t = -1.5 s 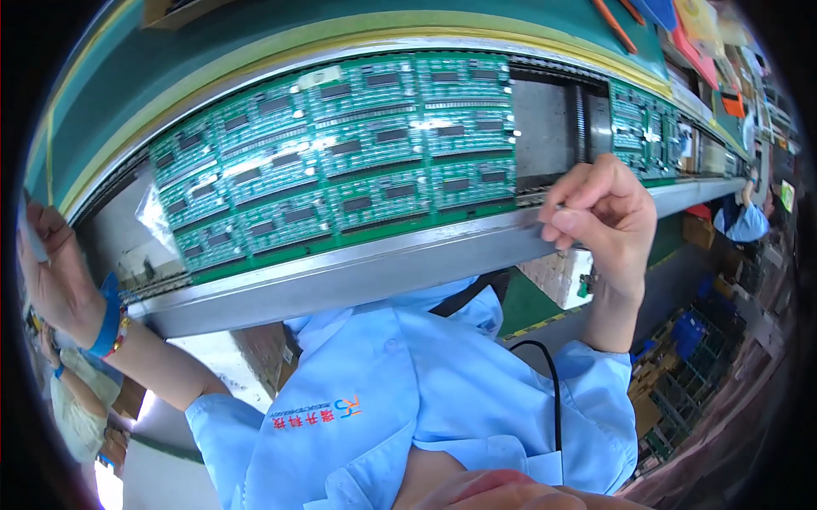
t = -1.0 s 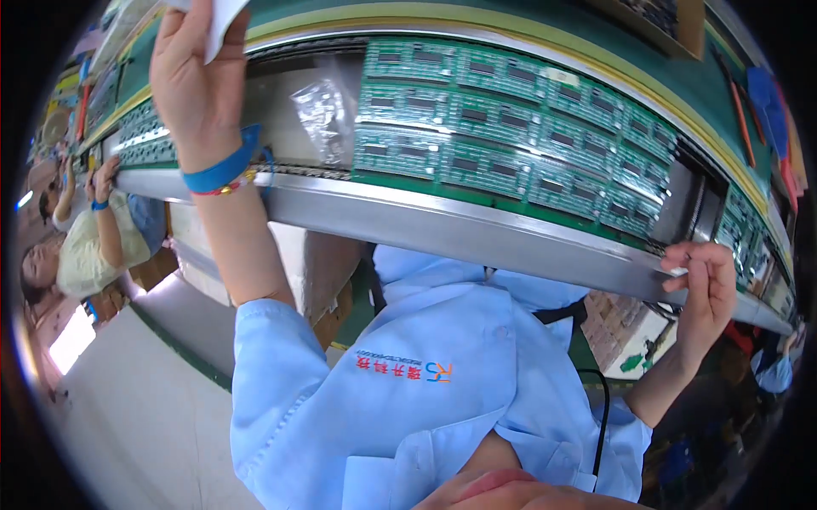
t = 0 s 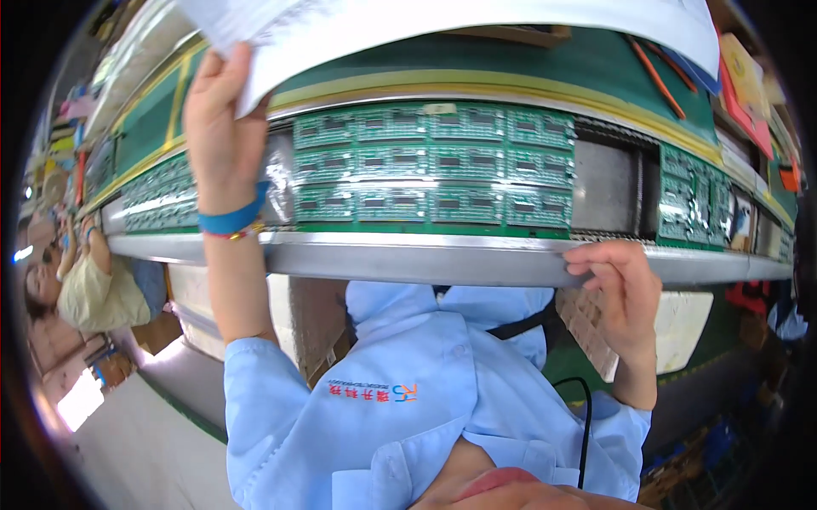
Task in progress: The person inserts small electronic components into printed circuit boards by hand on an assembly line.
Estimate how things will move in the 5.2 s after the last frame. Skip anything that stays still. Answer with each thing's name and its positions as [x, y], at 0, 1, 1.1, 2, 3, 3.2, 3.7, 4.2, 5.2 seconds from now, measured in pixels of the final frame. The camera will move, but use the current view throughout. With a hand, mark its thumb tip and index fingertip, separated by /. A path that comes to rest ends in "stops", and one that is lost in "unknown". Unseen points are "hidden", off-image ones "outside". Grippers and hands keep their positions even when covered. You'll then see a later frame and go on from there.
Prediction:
white printed paper sheet: [434, 15] [305, 56] [299, 60] [507, 106] [773, 270] [778, 278] hidden hidden hidden
left hand: [232, 56]/[244, 29] [221, 77]/[236, 55] [217, 79]/[233, 56] [257, 72]/[271, 46] [472, 281]/[502, 283] [448, 271]/[466, 257] [427, 257]/[436, 243] [446, 286]/[480, 280] [312, 184]/[308, 141]
right hand: [596, 264]/[581, 258] [589, 217]/[586, 209] [589, 215]/[586, 211] [711, 224]/[717, 153] [749, 275]/[751, 270] [754, 275]/[757, 271] [783, 207]/[782, 204] [788, 200]/[786, 190] [692, 248]/[688, 223]

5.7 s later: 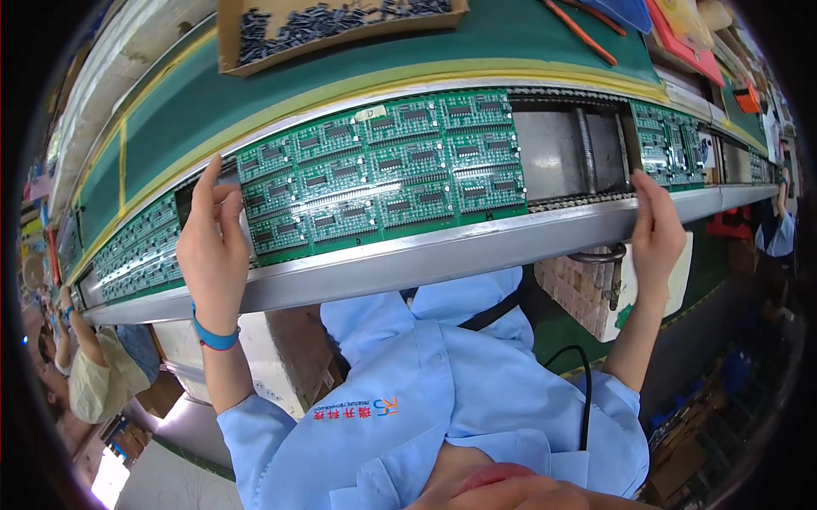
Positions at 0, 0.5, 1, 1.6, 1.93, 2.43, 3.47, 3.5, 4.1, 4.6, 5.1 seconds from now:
narrow green circuit board strip: [485, 150] [515, 142] [582, 133] [649, 133] [657, 123] [689, 130] [721, 135] [722, 135] [723, 138] [707, 145] [707, 145]
green circuit board panel: [668, 145] [668, 145] [668, 145] [696, 153] [702, 151] [720, 154] [740, 156] [741, 156] [737, 162] stops
left hand: [228, 199]/[218, 157] [241, 204]/[242, 158] [195, 158]/[194, 116] [205, 78]/[212, 46] [202, 75]/[211, 46] [206, 72]/[216, 43] [184, 56]/[193, 31] [183, 54]/[193, 29] [237, 38]/[241, 20] [316, 23]/[311, 10] outside
right hand: [645, 195]/[639, 172] [512, 217]/[495, 162] [570, 215]/[564, 150] [606, 180]/[630, 143] [636, 166]/[646, 144] [676, 166]/[681, 156] [714, 153]/[715, 148] [715, 153]/[716, 148] [716, 155]/[721, 142] outside outside

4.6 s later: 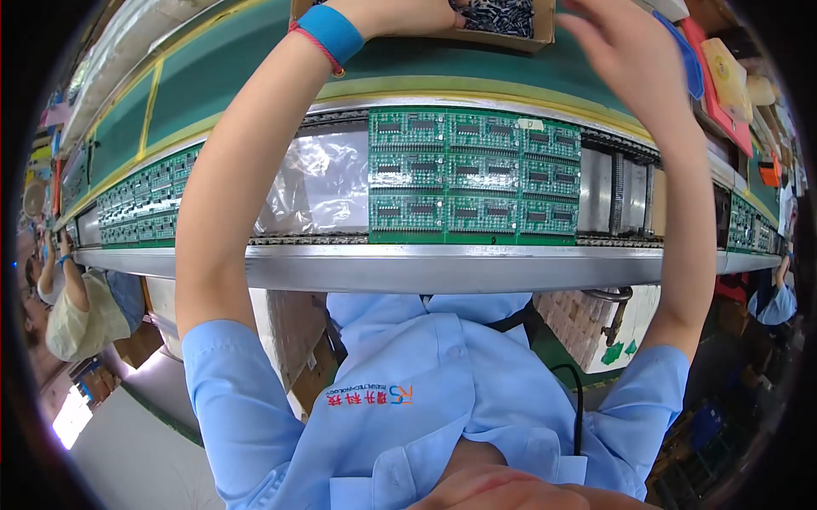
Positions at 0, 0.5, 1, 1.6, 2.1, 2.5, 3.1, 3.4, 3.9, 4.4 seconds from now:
handful of small black capacitors: hidden hidden hidden hidden [507, 340] [508, 344] [514, 312] [513, 303] [517, 305] [520, 307]
small black capacitor: hidden hidden hidden [610, 166] [609, 161] [599, 156] stops
small black capacitor: hidden hidden hidden hidden hidden hidden [554, 321] [556, 310] [600, 193] [593, 191]
left hand: [458, 16]/outside outside outside [501, 186]/[535, 194] [534, 341]/[549, 355] [534, 347]/[551, 359] [548, 301]/[562, 335] [540, 286]/[562, 311] [541, 297]/[563, 306] [543, 300]/[557, 325]
right hand: [571, 18]/outside outside/[514, 0] outside [609, 173]/[604, 158] [613, 165]/[611, 160] [606, 161]/[609, 154] [570, 295]/[576, 272] [553, 317]/[568, 294] [608, 196]/[604, 188] [603, 195]/[605, 189]

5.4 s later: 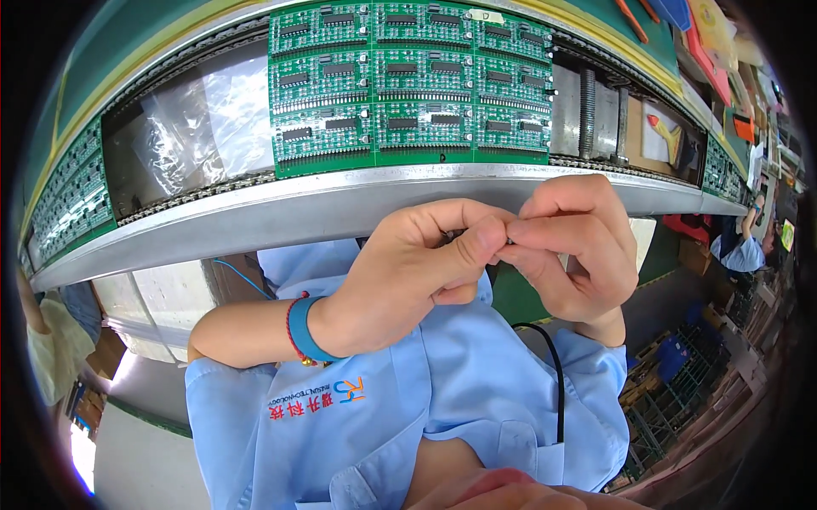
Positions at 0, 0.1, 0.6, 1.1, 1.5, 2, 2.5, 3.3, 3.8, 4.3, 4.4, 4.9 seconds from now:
handful of small black capacitors: [449, 237] [450, 251] [452, 306] [444, 289] [438, 274] [429, 253] hidden hidden hidden hidden hidden hidden
small black capacitor: [509, 240] [528, 224] [558, 115] [557, 135] [550, 136] [539, 136] hidden hidden hidden hidden hidden hidden
small black capacitor: hidden hidden hidden hidden [484, 271] [483, 260] [492, 133] [470, 125] hidden hidden hidden hidden
small black capacitor: hidden hidden hidden hidden hidden hidden hidden hidden [441, 264] [426, 259] [427, 260] [514, 103]
left hand: [486, 229]/[515, 240] [490, 226]/[527, 230] [482, 262]/[499, 303] [478, 271]/[495, 278] [469, 249]/[485, 284] [456, 238]/[473, 272] [414, 253]/[439, 264] [424, 261]/[441, 275] [423, 241]/[440, 273] [411, 244]/[431, 279] [414, 244]/[441, 271] [414, 263]/[437, 272]
right hand: [503, 243]/[522, 223] [525, 224]/[541, 207] [573, 121]/[566, 107] [567, 144]/[575, 122] [568, 140]/[567, 121] [476, 270]/[485, 251] [505, 139]/[499, 125] [501, 134]/[488, 126] [452, 270]/[455, 252] [442, 258]/[431, 249] [447, 258]/[430, 249] [523, 111]/[509, 93]

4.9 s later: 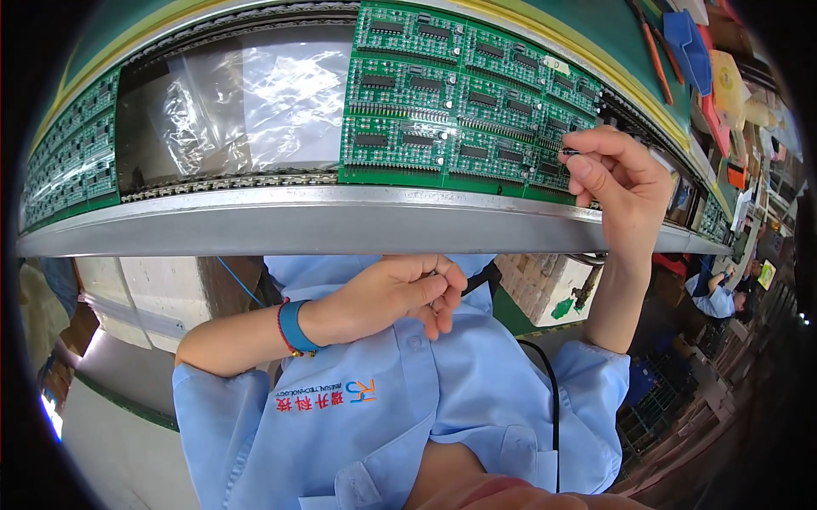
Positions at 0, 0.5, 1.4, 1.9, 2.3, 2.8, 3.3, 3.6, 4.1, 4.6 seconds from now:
small black capacitor: [569, 152] [543, 117] hidden hidden hidden hidden hidden hidden hidden hidden
small black capacitor: hidden hidden [468, 276] [559, 107] [556, 74] [547, 72] hidden hidden hidden hidden
small black capacitor: hidden hidden hidden hidden hidden hidden [452, 272] [450, 272] [461, 147] [454, 149]
left hand: [447, 280]/[464, 290] [449, 278]/[477, 287] [449, 258]/[473, 282] [448, 275]/[471, 285] [439, 263]/[458, 288] [444, 268]/[456, 289] [433, 249]/[460, 277] [432, 255]/[451, 280] [422, 265]/[443, 275] [427, 274]/[458, 285]
right hand: [575, 160]/[567, 142] [557, 121]/[556, 108] [465, 283]/[476, 266] [568, 116]/[568, 101] [568, 83]/[572, 57] [558, 76]/[560, 52] [494, 244]/[491, 226] [464, 271]/[467, 258] [473, 153]/[470, 139] [473, 152]/[469, 141]

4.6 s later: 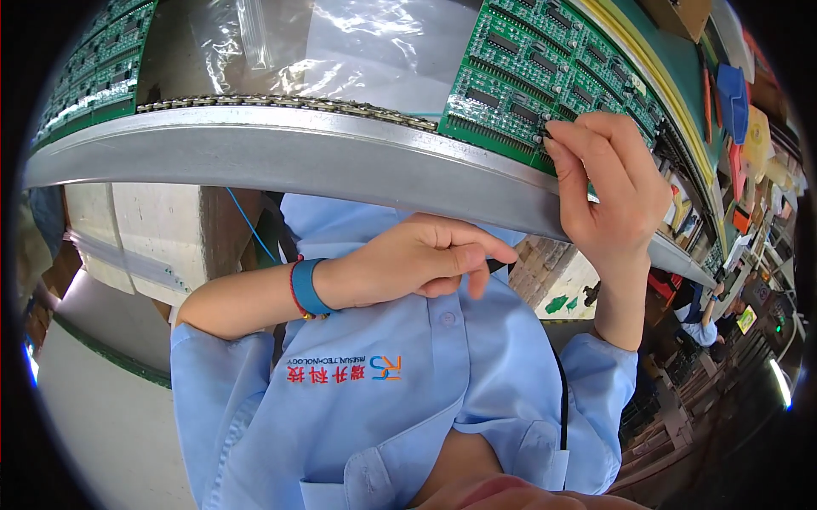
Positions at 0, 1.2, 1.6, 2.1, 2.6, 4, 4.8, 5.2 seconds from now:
green circuit board panel with tape label: [566, 83] [566, 83] [566, 83] [566, 83] [566, 83] [566, 83] [588, 115] [666, 182]
small black capacitor: hidden hidden hidden [489, 253] [505, 249] [584, 42] hidden hidden
left hand: [486, 250]/[507, 265] [469, 239]/[482, 253] [475, 240]/[498, 247] [482, 243]/[490, 254] [489, 226]/[497, 251] [484, 231]/[489, 253] [442, 227]/[439, 240] [461, 253]/[452, 263]
right hand: [561, 140]/[567, 130] [585, 87]/[589, 79] [576, 94]/[581, 85] [604, 116]/[613, 102] [511, 254]/[523, 242] [600, 53]/[600, 44] [483, 198]/[487, 119] [612, 226]/[630, 189]

